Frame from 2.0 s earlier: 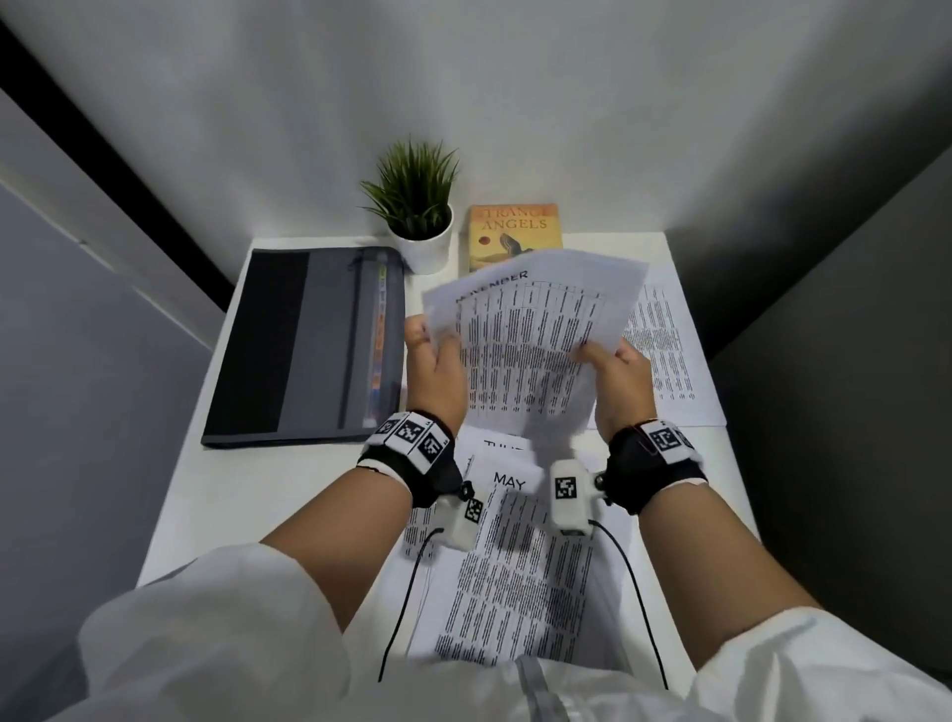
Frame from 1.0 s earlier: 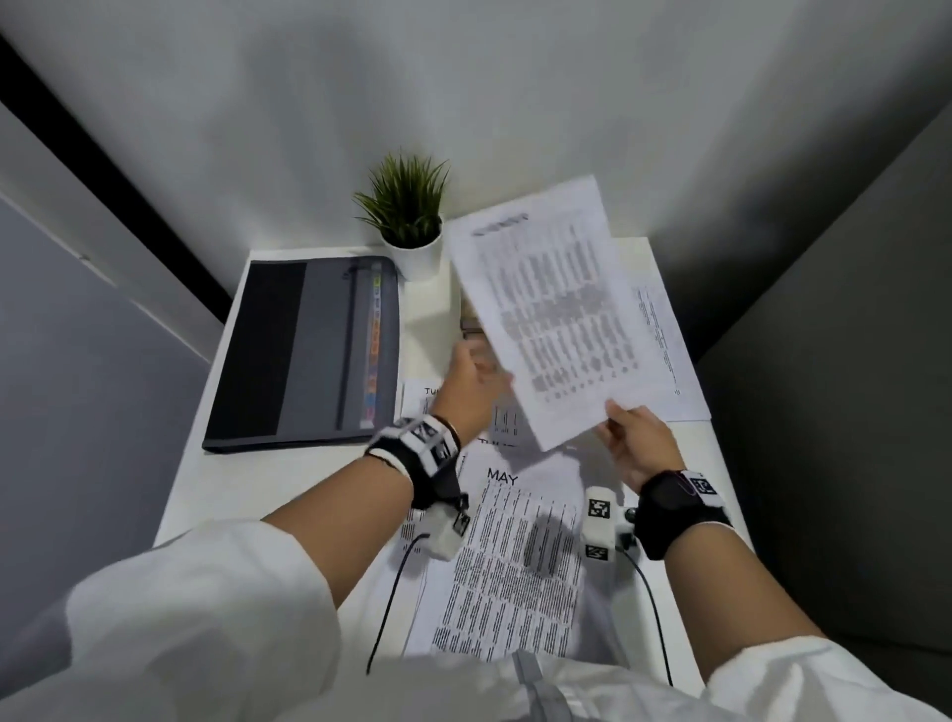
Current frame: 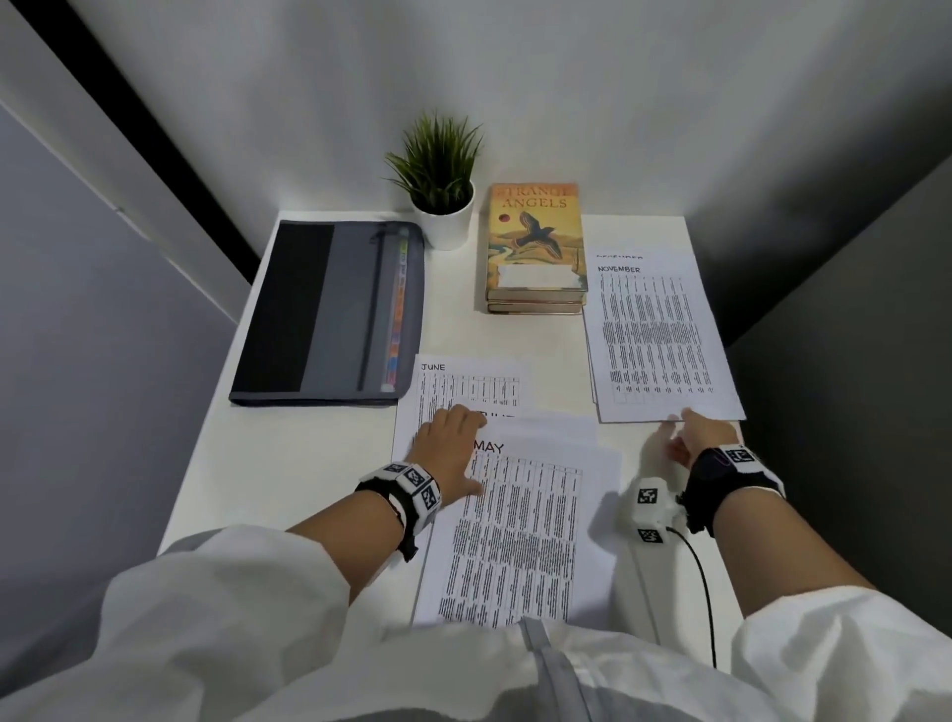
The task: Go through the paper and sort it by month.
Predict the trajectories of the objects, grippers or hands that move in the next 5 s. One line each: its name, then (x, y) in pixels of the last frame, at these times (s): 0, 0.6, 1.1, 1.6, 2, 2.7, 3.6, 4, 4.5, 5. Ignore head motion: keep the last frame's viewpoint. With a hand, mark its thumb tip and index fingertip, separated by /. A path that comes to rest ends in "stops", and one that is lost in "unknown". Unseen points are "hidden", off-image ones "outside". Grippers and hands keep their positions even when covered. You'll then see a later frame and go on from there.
stack of printed sheets headed MAY: (518, 533) (516, 545) stops
left hand: (490, 484)/(482, 421) (485, 451)/(480, 455) (481, 470)/(476, 468) (471, 451)/(475, 442) (478, 456)/(478, 453) (486, 465)/(471, 461) (492, 446)/(471, 454) (491, 457)/(472, 460) stops
right hand: (681, 413)/(676, 429) (530, 456)/(530, 464) (518, 465)/(517, 465) (522, 475)/(522, 484) (528, 468)/(512, 451) (527, 482)/(521, 471) (524, 489)/(522, 487) (526, 494)/(524, 491) stops

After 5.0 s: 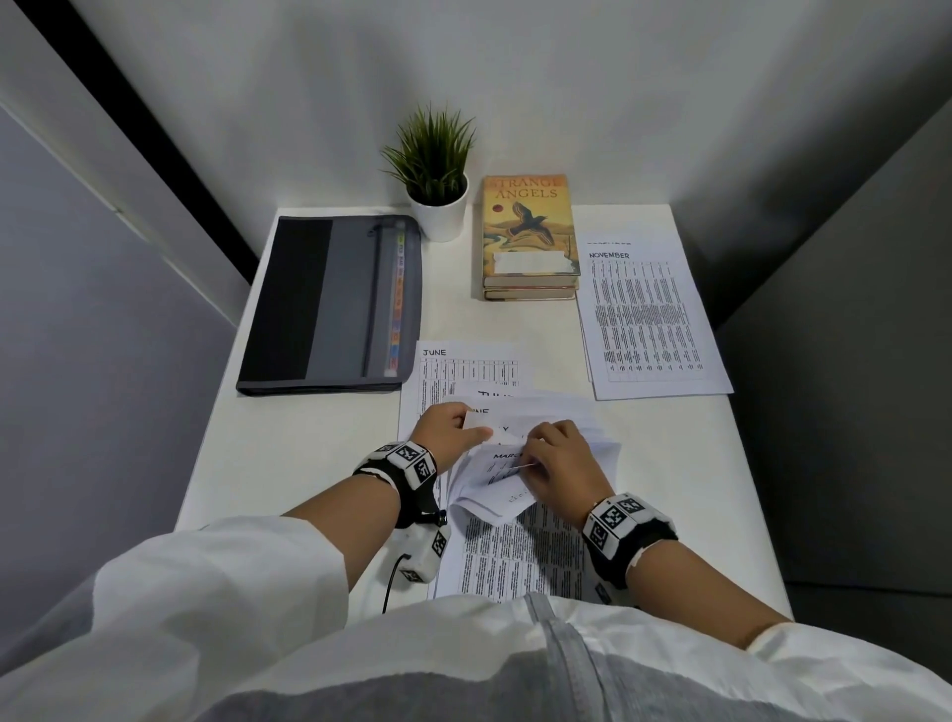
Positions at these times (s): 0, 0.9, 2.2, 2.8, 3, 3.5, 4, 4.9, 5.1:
left hand: (488, 429)/(478, 434) (470, 412)/(452, 425) (484, 430)/(477, 427) (489, 435)/(474, 425) (493, 436)/(468, 398) (483, 427)/(481, 433) (484, 437)/(482, 436) (485, 436)/(479, 431) (487, 422)/(471, 436)
right hand: (527, 472)/(524, 468) (520, 466)/(519, 462) (518, 470)/(518, 466) (519, 472)/(518, 469) (520, 467)/(519, 465) (518, 473)/(510, 461) (530, 448)/(525, 443) (530, 480)/(529, 467) (534, 484)/(529, 469)

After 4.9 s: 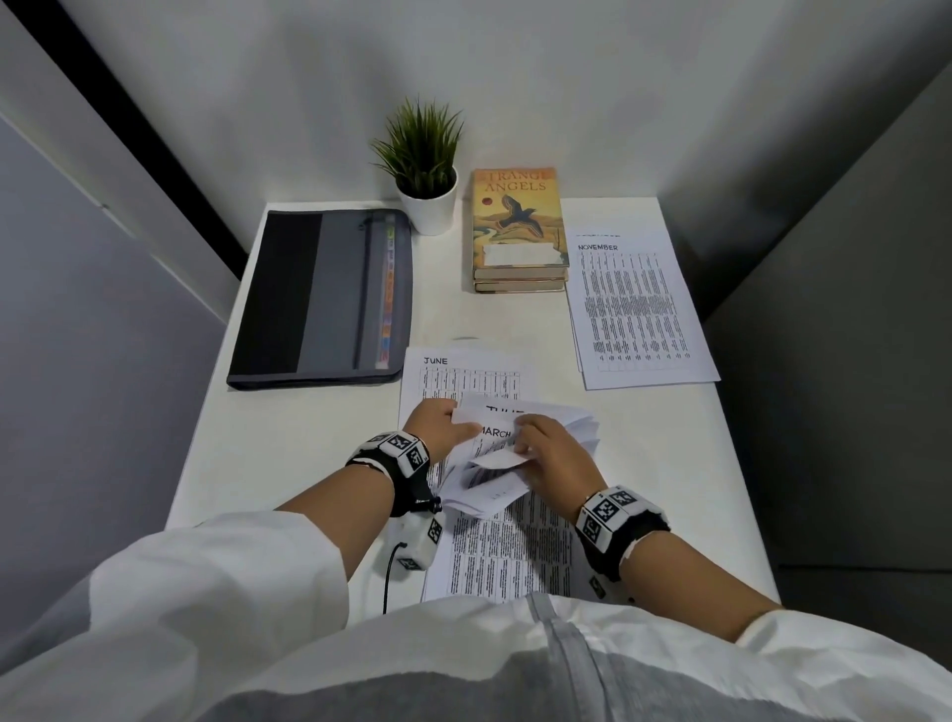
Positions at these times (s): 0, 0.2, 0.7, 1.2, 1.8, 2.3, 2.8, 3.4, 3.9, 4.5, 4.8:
left hand: (477, 425)/(471, 422) (478, 412)/(463, 426) (473, 410)/(453, 427) (471, 411)/(451, 428) (482, 417)/(475, 420) (479, 417)/(465, 410) (465, 414)/(452, 429) (464, 418)/(459, 431) (465, 416)/(453, 432) (468, 423)/(466, 429) (464, 417)/(448, 434)

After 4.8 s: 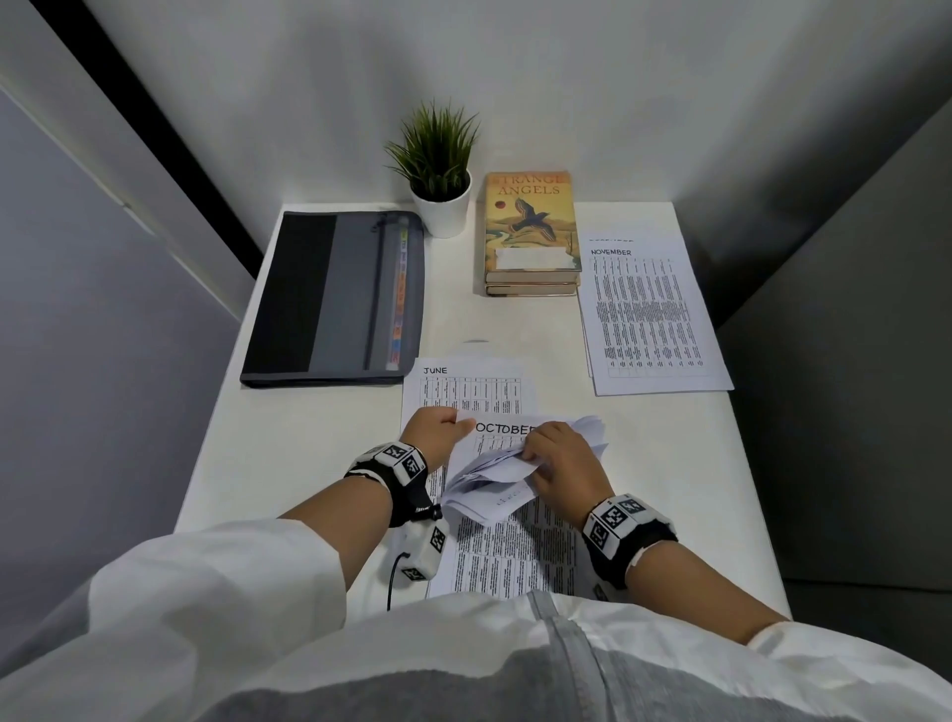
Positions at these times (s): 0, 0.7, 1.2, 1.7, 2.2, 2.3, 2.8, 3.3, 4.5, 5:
printed sheets headed OCTOBER: (503, 435) (503, 428) (504, 423) (505, 428) (516, 372) (509, 345) (523, 261) (528, 293) (644, 308) (662, 324)
left hand: (472, 420)/(456, 437) (489, 438)/(486, 427) (480, 406)/(474, 411) (475, 401)/(475, 411) (474, 286)/(479, 322) (480, 280)/(477, 295) (443, 213)/(432, 193) (470, 283)/(434, 252) (485, 407)/(490, 396) (482, 435)/(487, 406)
right hand: (531, 476)/(528, 465) (526, 468)/(524, 458) (518, 444)/(515, 436) (516, 424)/(540, 420) (521, 330)/(545, 331) (528, 293)/(552, 292) (576, 244)/(604, 219) (565, 317)/(568, 296) (669, 381)/(668, 383) (689, 384)/(694, 392)

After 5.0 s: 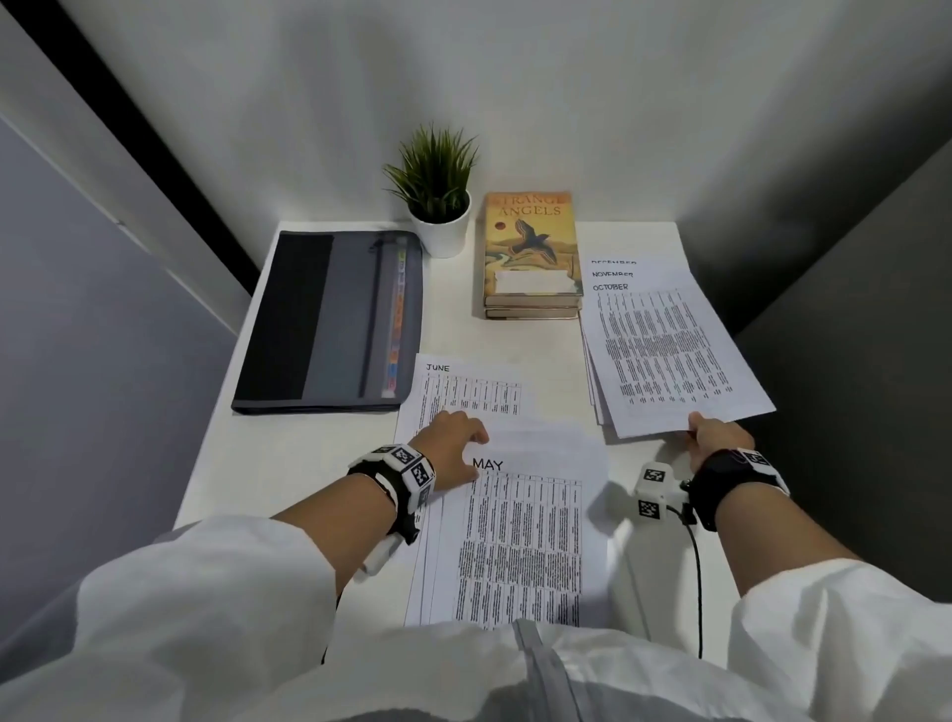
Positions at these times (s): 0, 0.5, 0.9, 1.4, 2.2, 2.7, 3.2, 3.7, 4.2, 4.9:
left hand: (480, 468)/(485, 437) (473, 452)/(478, 447) (476, 442)/(479, 442) (470, 456)/(475, 452) (474, 464)/(474, 462) (476, 466)/(474, 458) (458, 446)/(450, 415) (459, 468)/(453, 468) (468, 472)/(460, 462) (478, 451)/(462, 446)
right hand: (695, 414)/(699, 421) (683, 422)/(676, 429) (505, 470)/(511, 446) (523, 486)/(528, 486) (534, 474)/(524, 457) (521, 501)/(519, 491) (521, 501)/(513, 501) (515, 496)/(507, 489) (516, 504)/(510, 496) (523, 506)/(512, 500)

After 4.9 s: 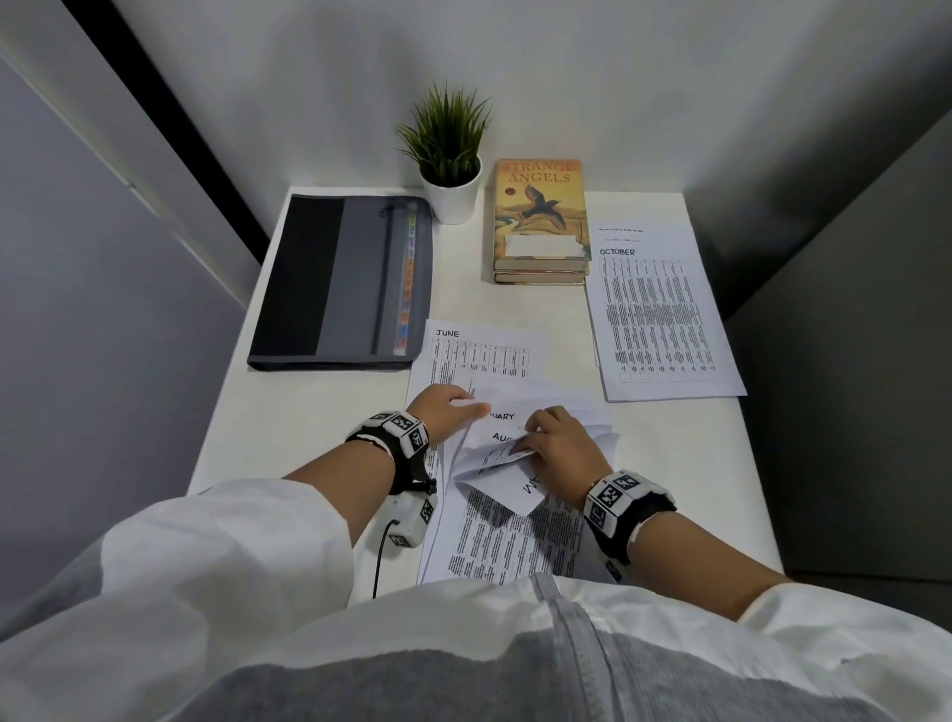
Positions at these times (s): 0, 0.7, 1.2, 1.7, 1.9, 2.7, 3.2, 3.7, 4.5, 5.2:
left hand: (487, 405)/(471, 402) (474, 408)/(468, 414) (478, 407)/(471, 414) (474, 404)/(469, 409) (483, 413)/(472, 413) (483, 401)/(474, 408) (483, 396)/(472, 390) (497, 415)/(475, 409) (493, 409)/(472, 417) (480, 407)/(456, 416)

